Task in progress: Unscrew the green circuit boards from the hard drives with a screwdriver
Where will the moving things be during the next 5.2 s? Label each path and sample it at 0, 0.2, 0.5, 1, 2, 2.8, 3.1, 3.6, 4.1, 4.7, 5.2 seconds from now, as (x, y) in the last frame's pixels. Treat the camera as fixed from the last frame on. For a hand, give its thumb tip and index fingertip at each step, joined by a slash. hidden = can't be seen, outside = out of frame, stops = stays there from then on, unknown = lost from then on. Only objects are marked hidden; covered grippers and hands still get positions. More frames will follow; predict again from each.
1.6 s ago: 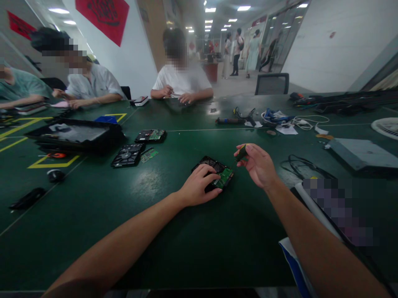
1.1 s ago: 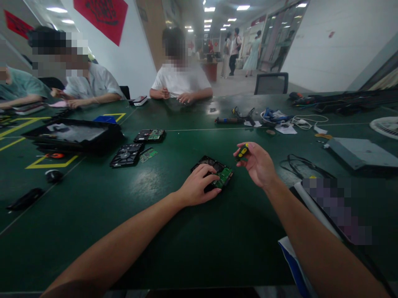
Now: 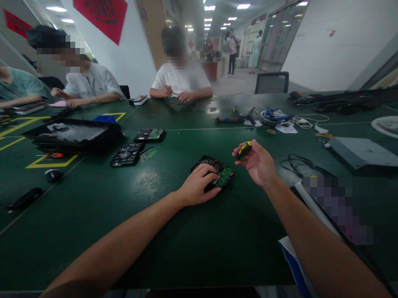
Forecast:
right hand: (252, 139)/(241, 145) (248, 143)/(240, 144) (251, 140)/(240, 146) (247, 142)/(240, 146) (253, 139)/(241, 143) (247, 143)/(240, 144) (245, 144)/(241, 147) (247, 143)/(240, 144) (250, 140)/(243, 144) stops

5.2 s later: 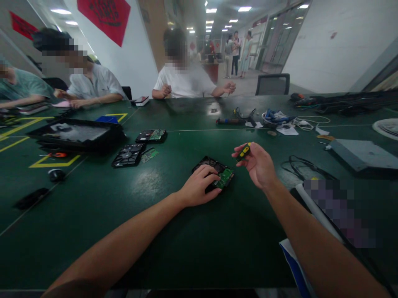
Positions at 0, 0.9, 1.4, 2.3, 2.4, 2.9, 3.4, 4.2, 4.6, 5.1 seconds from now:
right hand: (251, 142)/(243, 146) (248, 144)/(242, 144) (250, 143)/(243, 146) (246, 146)/(240, 145) (248, 144)/(241, 145) (244, 147)/(242, 146) (250, 143)/(240, 145) (249, 143)/(241, 145) stops

